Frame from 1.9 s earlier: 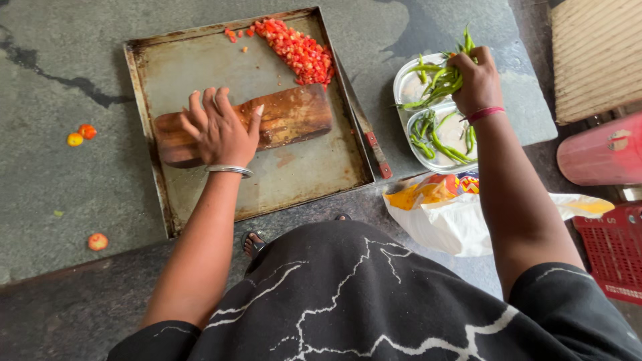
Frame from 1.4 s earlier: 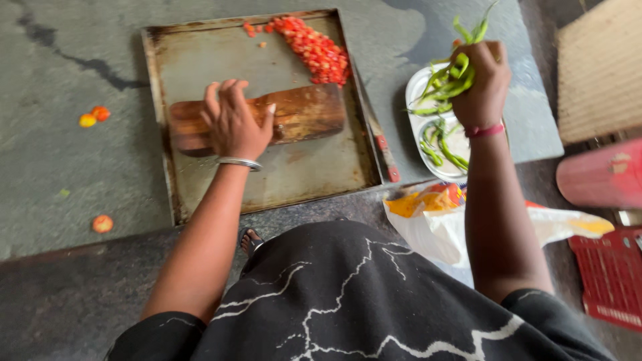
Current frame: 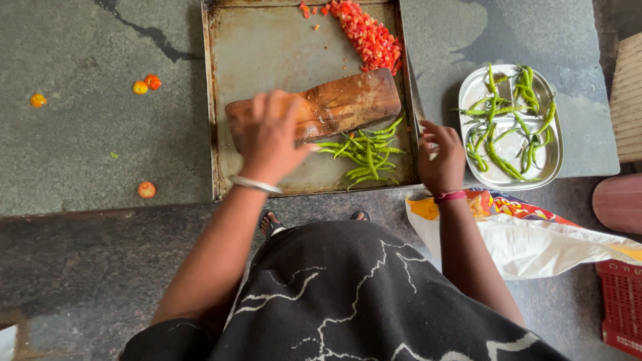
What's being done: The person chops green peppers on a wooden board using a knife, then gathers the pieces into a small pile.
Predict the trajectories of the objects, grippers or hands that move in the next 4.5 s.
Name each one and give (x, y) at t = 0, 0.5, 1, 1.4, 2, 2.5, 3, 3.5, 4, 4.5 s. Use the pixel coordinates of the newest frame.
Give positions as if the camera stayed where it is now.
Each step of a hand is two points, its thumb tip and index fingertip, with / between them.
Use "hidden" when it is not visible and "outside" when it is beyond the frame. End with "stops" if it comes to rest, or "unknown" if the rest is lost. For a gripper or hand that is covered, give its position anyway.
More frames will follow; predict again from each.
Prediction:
long knife with red handle: (416, 103) (416, 103) (416, 103) (434, 110) (507, 99) (462, 117) (319, 104) (318, 109) (325, 99) (314, 100)
small bunch of green chillies: hidden hidden (307, 147) (292, 114) (319, 114) (312, 119) (295, 118) (303, 117) (310, 117) (317, 116)
left hand: (314, 150)/(297, 103) (349, 174)/(350, 170) (289, 161)/(293, 156) (275, 125)/(275, 115) (307, 99)/(309, 96) (305, 128)/(306, 112) (298, 122)/(297, 112) (305, 114)/(303, 119) (316, 107)/(314, 114) (309, 112)/(308, 117)
right hand: (423, 143)/(419, 121) (394, 161)/(391, 153) (440, 152)/(437, 141) (447, 157)/(451, 126) (500, 165)/(506, 145) (466, 152)/(468, 135) (349, 159)/(351, 152) (336, 157)/(343, 154) (336, 147)/(350, 151) (326, 146)/(336, 155)

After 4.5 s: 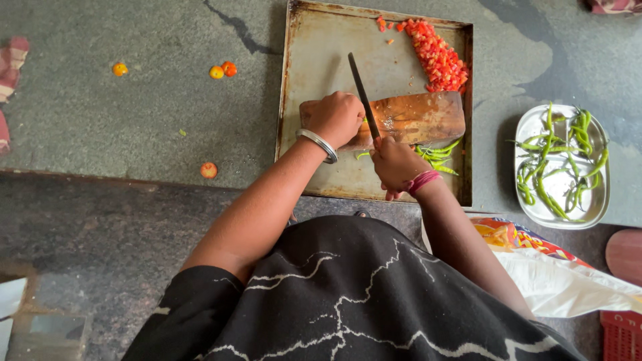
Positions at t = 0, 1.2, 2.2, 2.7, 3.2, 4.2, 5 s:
long knife with red handle: (366, 104) (367, 108) (358, 99) (352, 93) (358, 90) (363, 107) (361, 107)
left hand: (357, 115)/(355, 120) (352, 127)/(349, 127) (351, 122)/(353, 126) (355, 120)/(356, 125) (358, 120)/(359, 118) (346, 119)/(349, 121) (349, 122)/(350, 124)
right hand: (373, 150)/(379, 160) (379, 155)/(392, 161) (371, 148)/(383, 154) (374, 138)/(387, 143) (375, 130)/(386, 139) (379, 150)/(387, 163) (384, 148)/(392, 159)

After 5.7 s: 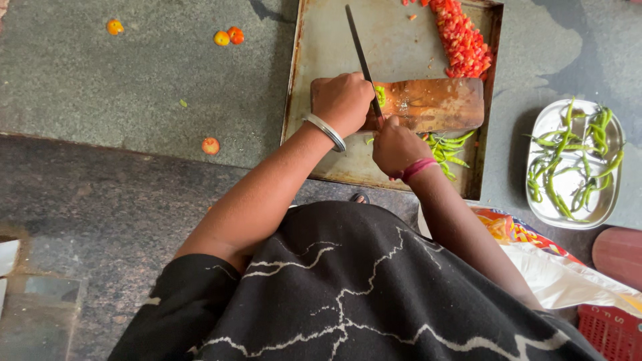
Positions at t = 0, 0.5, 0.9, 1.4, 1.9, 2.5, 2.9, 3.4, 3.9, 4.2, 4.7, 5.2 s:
long knife with red handle: (365, 72) (374, 91) (374, 90) (365, 73) (358, 69) (370, 88) (360, 73) (364, 75) (362, 82) (356, 72) (371, 90) (365, 89)
left hand: (360, 100)/(364, 102) (368, 105)/(363, 103) (362, 101)/(364, 105) (367, 105)/(363, 108) (368, 103)/(364, 105) (364, 111)/(362, 111) (359, 108)/(357, 111) (359, 109)/(357, 114) (357, 105)/(359, 108) (358, 105)/(359, 109) (358, 116)/(358, 109) (361, 114)/(359, 110)
right hand: (380, 132)/(392, 137) (389, 141)/(397, 155) (387, 138)/(400, 154) (376, 127)/(389, 130) (378, 130)/(390, 138) (388, 135)/(397, 152) (377, 130)/(393, 131) (381, 129)/(390, 142) (380, 126)/(392, 144) (368, 131)/(383, 137) (384, 133)/(398, 160) (381, 147)/(392, 161)

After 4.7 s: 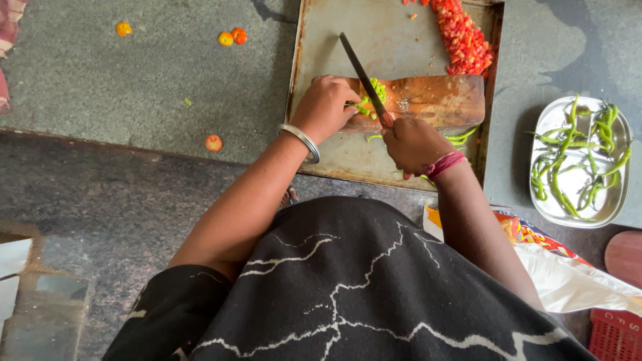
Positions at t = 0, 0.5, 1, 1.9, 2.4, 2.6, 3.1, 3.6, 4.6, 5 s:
long knife with red handle: (368, 85) (363, 85) (364, 83) (363, 82) (355, 75) (358, 83) (359, 67) (364, 79) stops
right hand: (382, 129)/(397, 155) (380, 142)/(391, 157) (382, 139)/(392, 149) (378, 132)/(390, 150) (376, 123)/(388, 138) (376, 131)/(388, 150) (376, 119)/(390, 128) (380, 124)/(392, 132) (376, 128)/(386, 148) (375, 131)/(385, 148)

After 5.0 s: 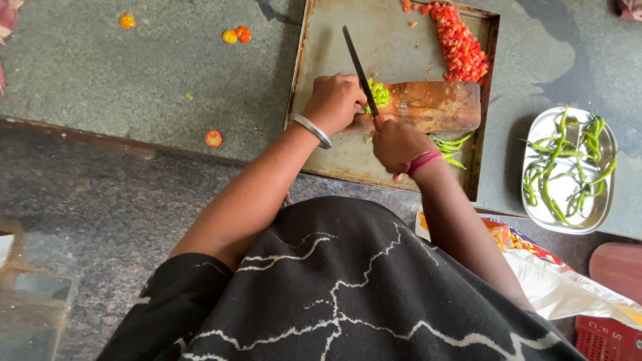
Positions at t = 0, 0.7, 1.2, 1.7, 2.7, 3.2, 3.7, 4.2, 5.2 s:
long knife with red handle: (364, 81) (407, 74) (485, 98) (462, 114) (452, 107) (452, 107) (446, 106) (402, 90) (363, 92)
small bunch of green chillies: hidden hidden hidden hidden (383, 170) (392, 170) (387, 166) (328, 96) (333, 106)
left hand: (355, 105)/(358, 108) (230, 89)/(235, 92) (405, 156)/(405, 146) (357, 149)/(358, 149) (372, 164)/(376, 163) (382, 166)/(383, 163) (374, 164)/(377, 161) (338, 97)/(335, 88) (337, 124)/(329, 97)
right hand: (376, 133)/(385, 150) (406, 137)/(411, 136) (466, 161)/(463, 165) (455, 172)/(459, 180) (452, 168)/(452, 173) (451, 169)/(452, 172) (448, 167)/(451, 175) (416, 156)/(419, 160) (387, 154)/(391, 155)

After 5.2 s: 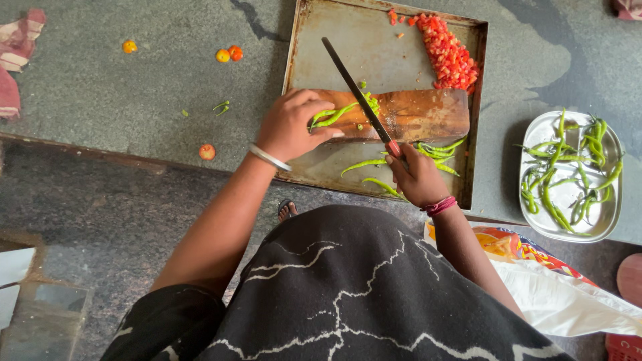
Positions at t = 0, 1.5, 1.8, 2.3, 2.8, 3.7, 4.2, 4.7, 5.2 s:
long knife with red handle: (362, 100) (365, 105) (371, 103) (366, 106) (370, 107) (355, 102) (352, 86) (349, 85) (353, 93)
small bunch of green chillies: (332, 115) (337, 110) (334, 108) (335, 110) (335, 111) (349, 116) (351, 116) stops
left hand: (337, 133)/(328, 107) (329, 120)/(331, 107) (318, 119)/(329, 92) (326, 121)/(331, 106) (327, 124)/(328, 109) (342, 118)/(345, 115) (346, 120)/(346, 118) (344, 122)/(344, 123) (346, 120)/(350, 117)
right hand: (388, 159)/(393, 160) (390, 161)/(396, 163) (394, 160)/(401, 163) (391, 162)/(397, 165) (393, 162)/(399, 164) (376, 157)/(390, 154) (367, 139)/(383, 137) (367, 133)/(382, 135) (368, 146)/(381, 148)

